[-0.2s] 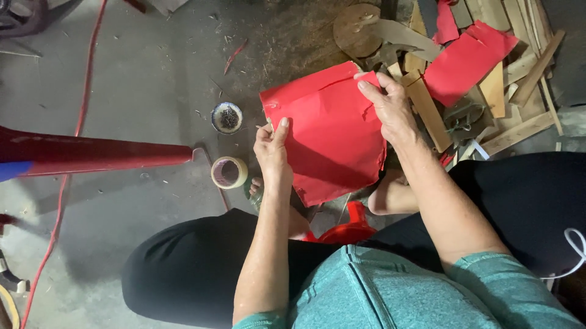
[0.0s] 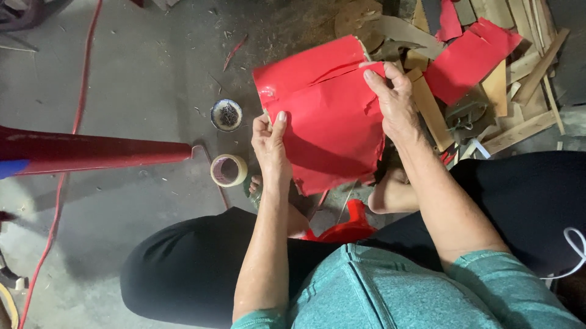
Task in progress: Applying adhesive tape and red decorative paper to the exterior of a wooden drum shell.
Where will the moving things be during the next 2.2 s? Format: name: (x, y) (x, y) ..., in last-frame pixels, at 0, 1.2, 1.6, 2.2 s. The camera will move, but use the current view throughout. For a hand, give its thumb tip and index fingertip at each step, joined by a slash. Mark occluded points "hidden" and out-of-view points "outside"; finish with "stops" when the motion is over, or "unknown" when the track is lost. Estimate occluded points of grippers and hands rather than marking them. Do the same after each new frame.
left hand: (281, 114)/(275, 115) (299, 125)/(265, 113) (292, 124)/(287, 127) (290, 127)/(284, 131)
right hand: (364, 75)/(365, 69) (369, 87)/(366, 81) (369, 99)/(379, 97) (379, 102)/(382, 101)

